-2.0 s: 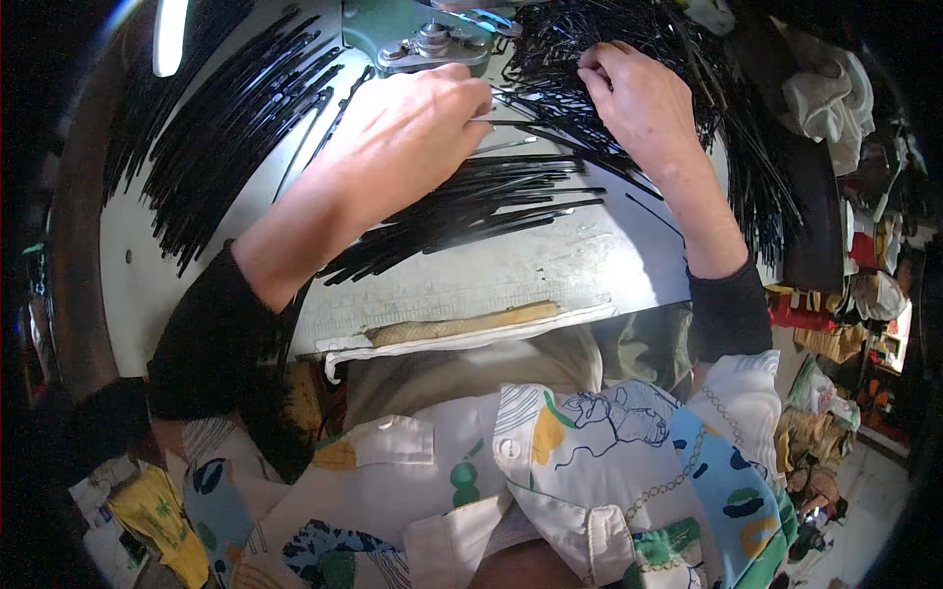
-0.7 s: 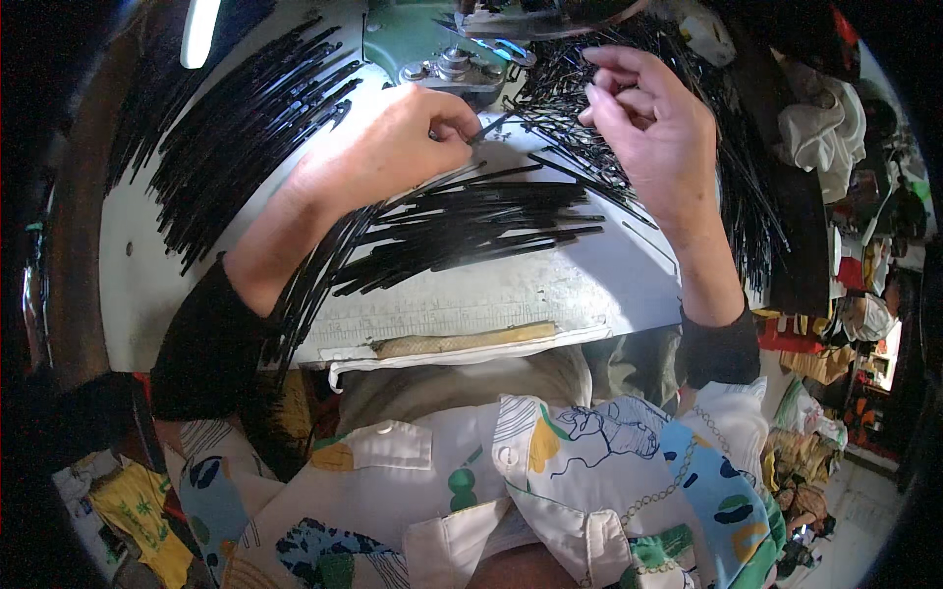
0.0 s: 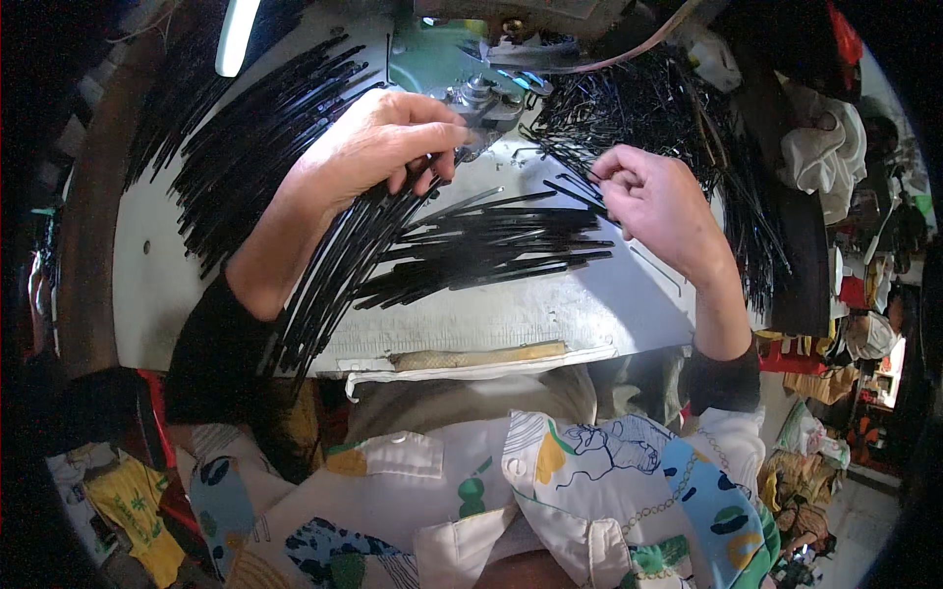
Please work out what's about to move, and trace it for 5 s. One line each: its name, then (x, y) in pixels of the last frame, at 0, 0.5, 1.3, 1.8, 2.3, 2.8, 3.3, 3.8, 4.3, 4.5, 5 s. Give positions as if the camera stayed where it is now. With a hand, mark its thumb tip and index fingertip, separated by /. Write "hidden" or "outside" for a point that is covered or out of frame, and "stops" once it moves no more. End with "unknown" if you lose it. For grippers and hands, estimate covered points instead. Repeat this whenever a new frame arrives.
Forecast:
short black metal strut: (466, 147) (474, 117) (478, 102) (500, 108) (523, 103) (546, 138) (552, 172) (556, 176) (553, 186) (535, 213) (524, 208)
thin hooked wire: (586, 175) (521, 129) hidden hidden hidden hidden hidden hidden hidden (501, 123) (490, 128)
black channel umbrella rib: hidden hidden hidden hidden hidden hidden hidden hidden (341, 138) (356, 177) (385, 182)
left hand: (461, 135)/(457, 143) (471, 118)/(469, 132) (463, 97)/(460, 115) (477, 100)/(481, 112) (490, 113)/(502, 126) (514, 152)/(507, 167) (340, 92)/(334, 86) (342, 73)/(329, 66) (354, 82)/(368, 48) (405, 108)/(420, 90) (455, 98)/(459, 84)
right hand: (613, 192)/(604, 183) (542, 149)/(523, 143) (534, 131)/(514, 116) (558, 117)/(534, 102) (595, 101)/(575, 87) (582, 103)/(559, 100) (567, 98)/(540, 96) (568, 102)/(539, 99) (544, 116)/(515, 118) (507, 150)/(482, 156) (489, 147)/(469, 158)

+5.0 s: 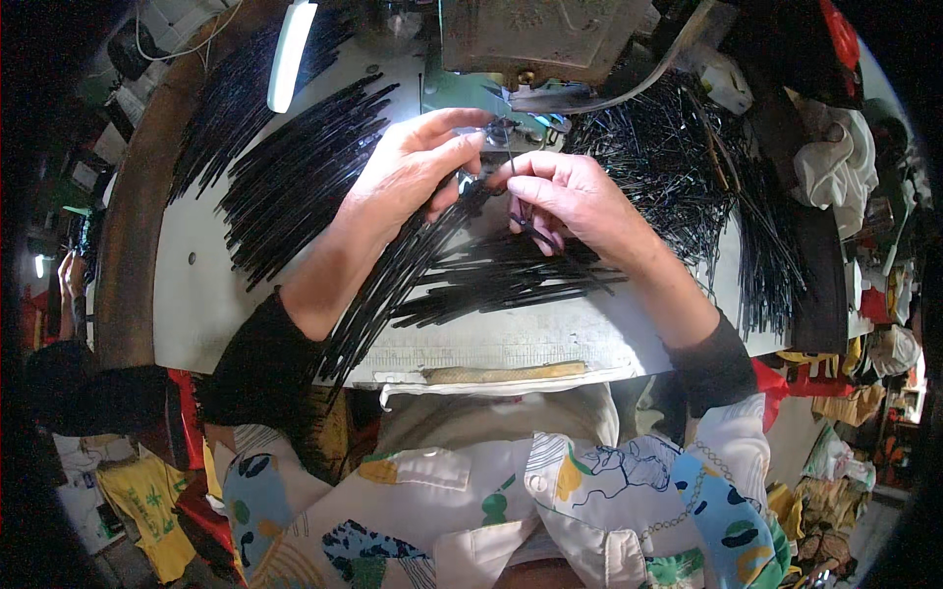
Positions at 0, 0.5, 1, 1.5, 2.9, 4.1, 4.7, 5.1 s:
short black metal strut: (545, 239) (547, 231) (552, 228) (559, 228) (524, 147) (519, 114) (517, 130) (526, 193)
black channel umbrella rib: (420, 214) (432, 209) (431, 209) (428, 200) (493, 159) (495, 116) (488, 128) (499, 186)
left hand: (480, 138)/(484, 124) (490, 127)/(492, 116) (492, 131)/(489, 115) (495, 127)/(491, 154) (485, 157)/(473, 178) (468, 119)/(468, 140) (457, 120)/(453, 142) (473, 164)/(473, 185)
right hand: (512, 183)/(495, 193) (523, 174)/(505, 182) (522, 174)/(505, 183) (526, 169)/(505, 177) (567, 133)/(545, 134) (585, 121)/(564, 114) (602, 118)/(582, 112) (520, 204)/(519, 180)

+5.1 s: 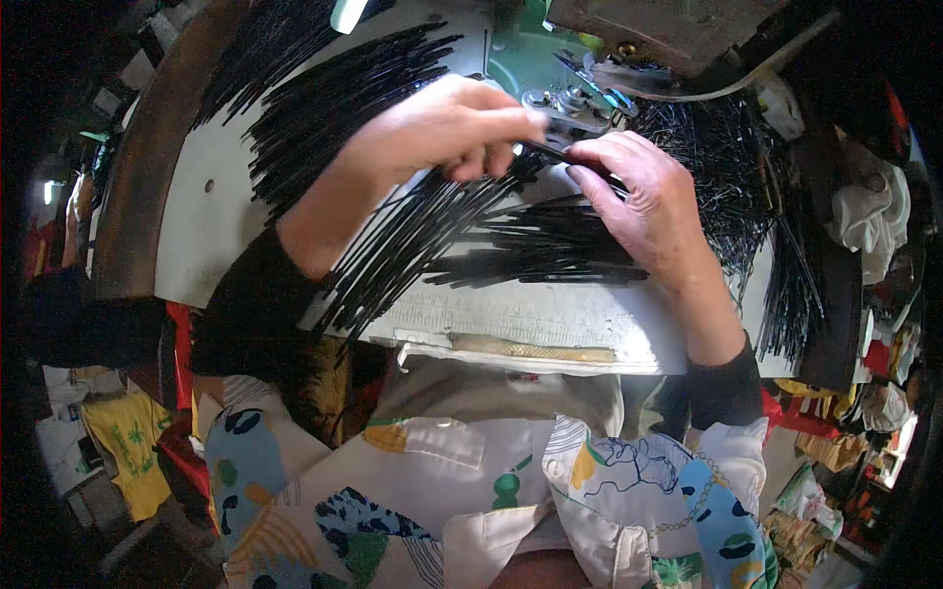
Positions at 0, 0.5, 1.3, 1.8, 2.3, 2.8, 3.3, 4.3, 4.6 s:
short black metal strut: (586, 166) (593, 201) (583, 223) (575, 225) (579, 223) (578, 214) (579, 214) (613, 217) (616, 212)
black channel umbrella rib: (560, 155) (590, 198) (581, 220) (574, 221) (577, 219) (577, 211) stops
thin black rod with end fitting: hidden hidden (411, 183) (455, 186) hidden hidden hidden (515, 219) (515, 213)
left hand: (537, 126)/(531, 148) (433, 185)/(419, 168) (484, 116)/(481, 113) (540, 106)/(545, 98) (551, 97)/(553, 89) (566, 92)/(567, 86) (570, 89)/(567, 88) (574, 103)/(570, 114) (577, 102)/(567, 116)
right hand: (578, 176)/(581, 152) (574, 179)/(564, 160) (567, 184)/(554, 172) (560, 185)/(547, 171) (566, 173)/(553, 163) (570, 158)/(553, 150) (578, 144)/(562, 152) (583, 135)/(571, 144) (586, 129)/(574, 137)

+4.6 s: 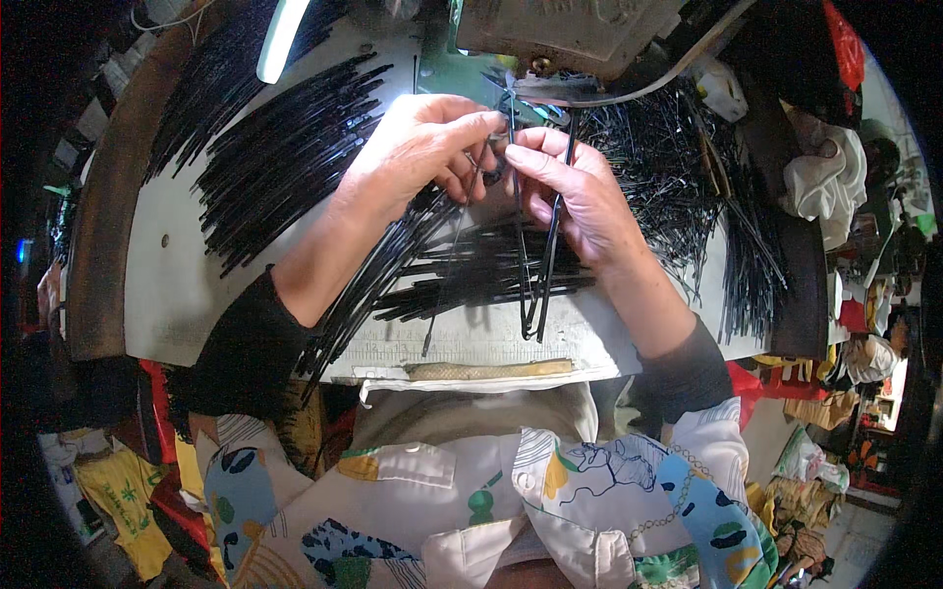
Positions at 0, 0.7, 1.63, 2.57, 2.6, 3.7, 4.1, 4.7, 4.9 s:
black channel umbrella rib: (520, 225) (518, 223) (540, 225) (809, 204) (804, 204) hidden hidden hidden hidden
short black metal strut: hidden hidden hidden hidden hidden (518, 200) (489, 184) (472, 182) (467, 183)
left hand: (506, 121)/(499, 135) (507, 112)/(497, 141) (510, 119)/(498, 134) (492, 223)/(481, 210) (491, 224)/(480, 212) (518, 188)/(506, 205) (495, 169)/(494, 182) (488, 162)/(496, 157) (485, 165)/(495, 154)
right hand: (518, 147)/(507, 156) (514, 140)/(502, 150) (513, 142)/(502, 166) (806, 223)/(807, 218) (808, 224)/(811, 219) (531, 219)/(535, 212) (609, 170)/(610, 158) (602, 164)/(600, 158) (593, 148)/(600, 132)

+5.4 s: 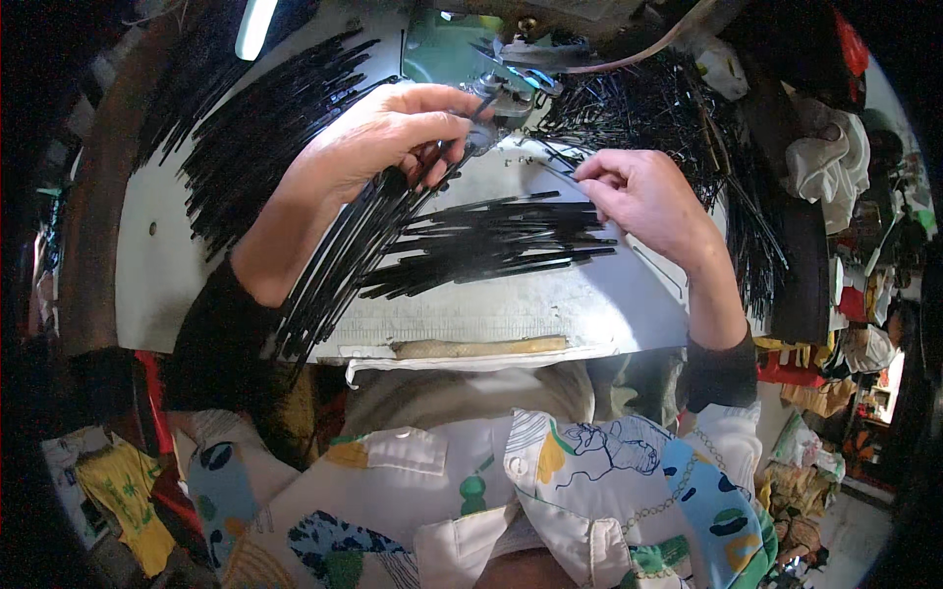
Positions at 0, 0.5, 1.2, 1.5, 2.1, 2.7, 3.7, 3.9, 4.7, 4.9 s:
short black metal strut: (449, 143) (448, 138) (457, 98) (476, 95) (499, 95) (510, 100) (546, 177) (556, 181) (521, 200) (526, 194)
thin hooked wire: (563, 174) (517, 133) (503, 108) (498, 108) (511, 108) (503, 112) hidden hidden (489, 121) (497, 114)
left hand: (470, 130)/(480, 115) (465, 117)/(475, 106) (470, 86)/(479, 101) (469, 84)/(478, 100) (482, 94)/(488, 106) (479, 87)/(488, 103) (322, 123)/(303, 111) (318, 111)/(300, 105) (467, 87)/(467, 81) (478, 77)/(475, 69)
right hand: (593, 187)/(596, 186) (530, 149)/(518, 144) (530, 115)/(515, 110) (531, 115)/(514, 107) (588, 93)/(565, 81) (575, 90)/(547, 86) (560, 96)/(536, 97) (558, 98)/(533, 99) (490, 143)/(470, 136) (496, 134)/(476, 133)

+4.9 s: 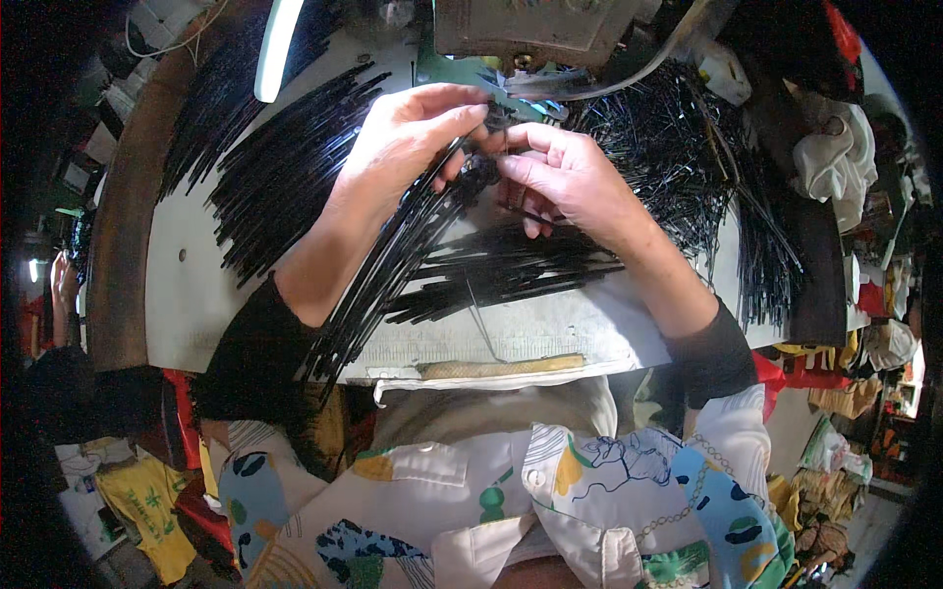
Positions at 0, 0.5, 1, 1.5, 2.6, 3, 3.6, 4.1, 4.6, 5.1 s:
short black metal strut: (536, 219) (546, 215) (549, 218) (555, 219) (520, 102) (524, 102) (524, 101) (503, 149) (551, 221) (536, 230)
black channel umbrella rib: (413, 193) (422, 192) (414, 189) (445, 192) (491, 101) (495, 103) (495, 101) (489, 148) (548, 219) (534, 227)
left hand: (483, 110)/(481, 101) (489, 112)/(489, 98) (489, 112)/(483, 132) (505, 134)/(493, 146) (468, 98)/(445, 128) (472, 99)/(464, 122) (470, 101)/(469, 120) (478, 151)/(469, 169) (471, 185)/(455, 167) (472, 131)/(466, 119)
right hand: (505, 164)/(486, 163) (514, 161)/(498, 158) (511, 158)/(491, 160) (501, 180)/(499, 198) (576, 105)/(560, 103) (576, 104)/(559, 103) (578, 105)/(563, 106) (521, 164)/(525, 138) (527, 209)/(518, 202) (518, 207)/(499, 190)

